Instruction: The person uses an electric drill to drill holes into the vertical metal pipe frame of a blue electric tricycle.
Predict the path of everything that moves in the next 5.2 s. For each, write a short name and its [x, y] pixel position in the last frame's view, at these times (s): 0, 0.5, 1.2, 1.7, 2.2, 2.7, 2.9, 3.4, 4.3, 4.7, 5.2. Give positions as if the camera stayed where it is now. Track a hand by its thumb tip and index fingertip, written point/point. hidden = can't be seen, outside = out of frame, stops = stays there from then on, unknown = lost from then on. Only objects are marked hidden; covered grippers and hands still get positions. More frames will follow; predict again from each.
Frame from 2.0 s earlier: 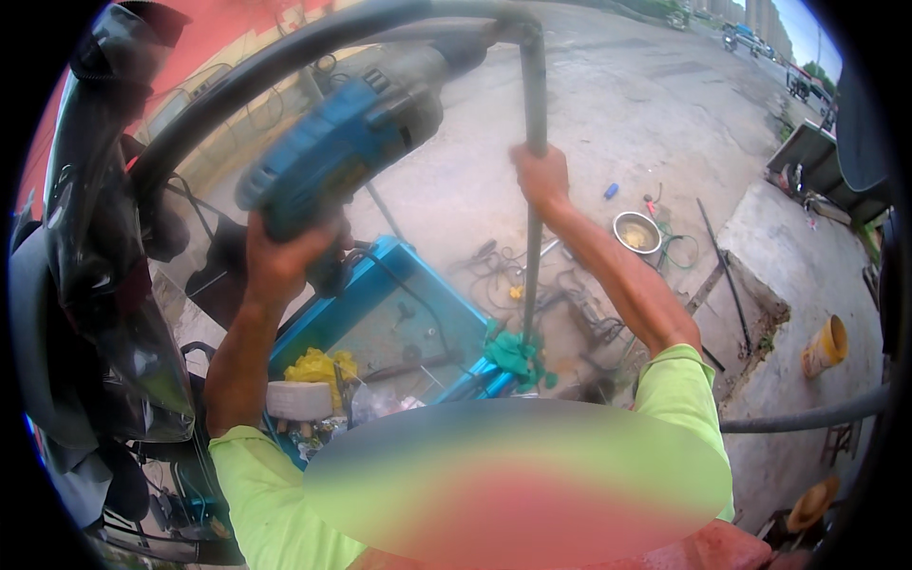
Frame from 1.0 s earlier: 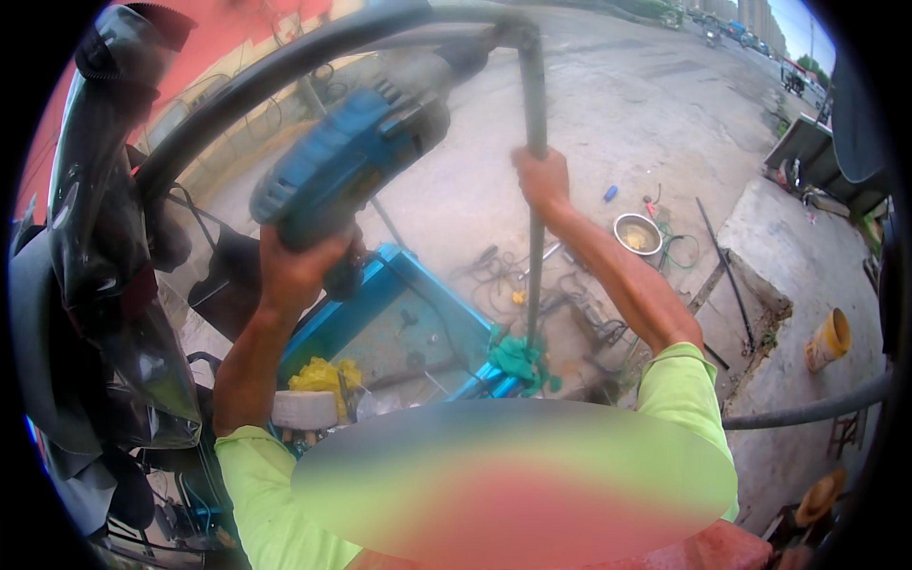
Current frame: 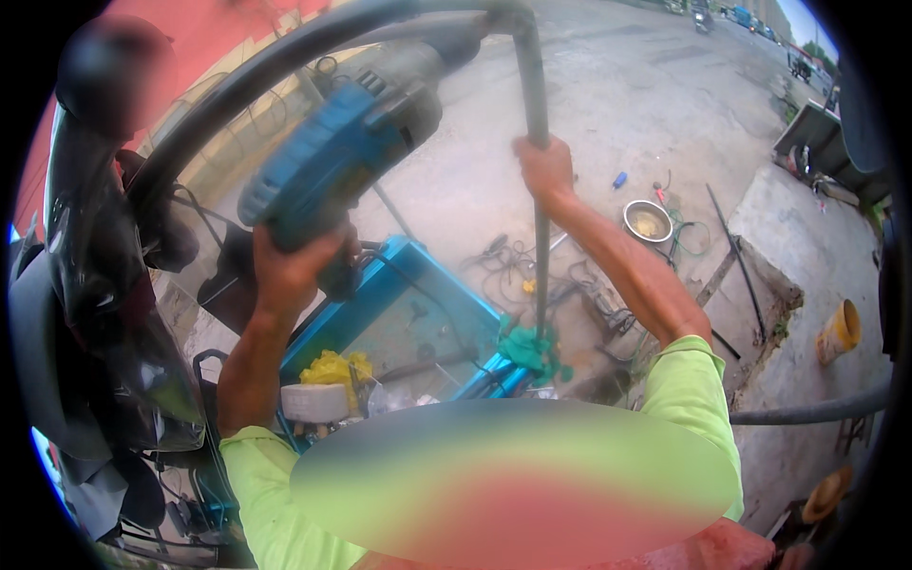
blue electric drill: [346, 140] [352, 136] [331, 227] [403, 397] [469, 470] [484, 499] [489, 509] [500, 530] [479, 525] stops
left hand: [341, 231]/[338, 199] [347, 225]/[347, 192] [318, 317]/[331, 272] [413, 441]/[411, 416] [484, 492]/[482, 485] [486, 529]/[484, 526] [495, 536]/[493, 532] [506, 531]/[505, 526] [490, 533]/[490, 528] [485, 531]/[487, 526] [494, 530]/[498, 525]
right hand: [518, 141]/[521, 158] [517, 142]/[522, 158] [512, 144]/[517, 158] [505, 148]/[511, 163] [500, 153]/[500, 160] [543, 68]/[523, 32] [534, 33]/[513, 12] [537, 49]/[520, 23] [501, 135]/[496, 143] stops

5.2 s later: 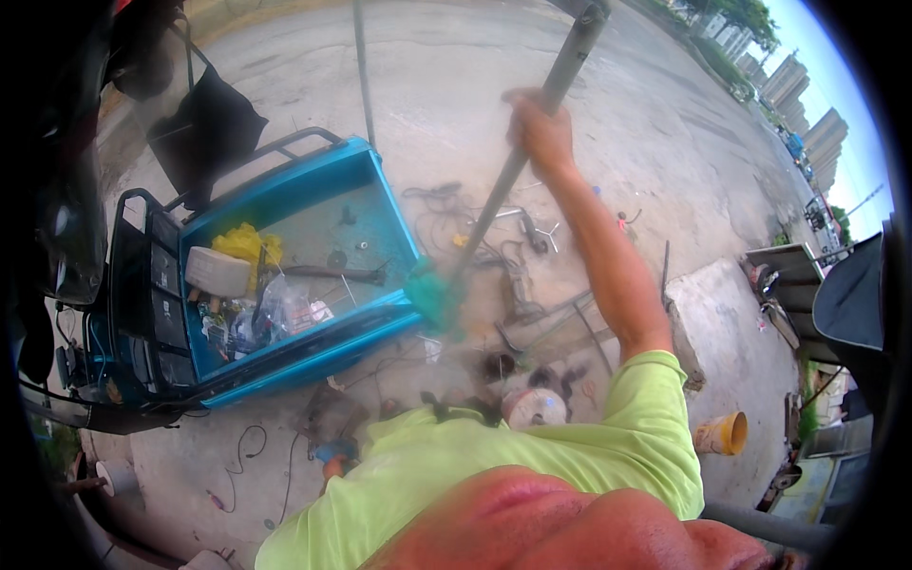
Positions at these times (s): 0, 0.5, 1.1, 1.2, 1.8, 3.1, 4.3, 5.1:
blue electric drill: [332, 447] [335, 452] [341, 450] [341, 451] [339, 457] [334, 451] [319, 416] [251, 324]
left hand: [342, 458]/[347, 455] [343, 462]/[346, 465] [348, 459]/[352, 462] [347, 458]/[351, 461] [346, 464]/[349, 467] [340, 460]/[342, 463] [325, 440]/[325, 434] [253, 339]/[257, 334]
right hand: [514, 98]/[505, 98] outside outside outside [595, 62]/[626, 39] [520, 84]/[513, 83] [514, 138]/[511, 147] [483, 258]/[498, 248]

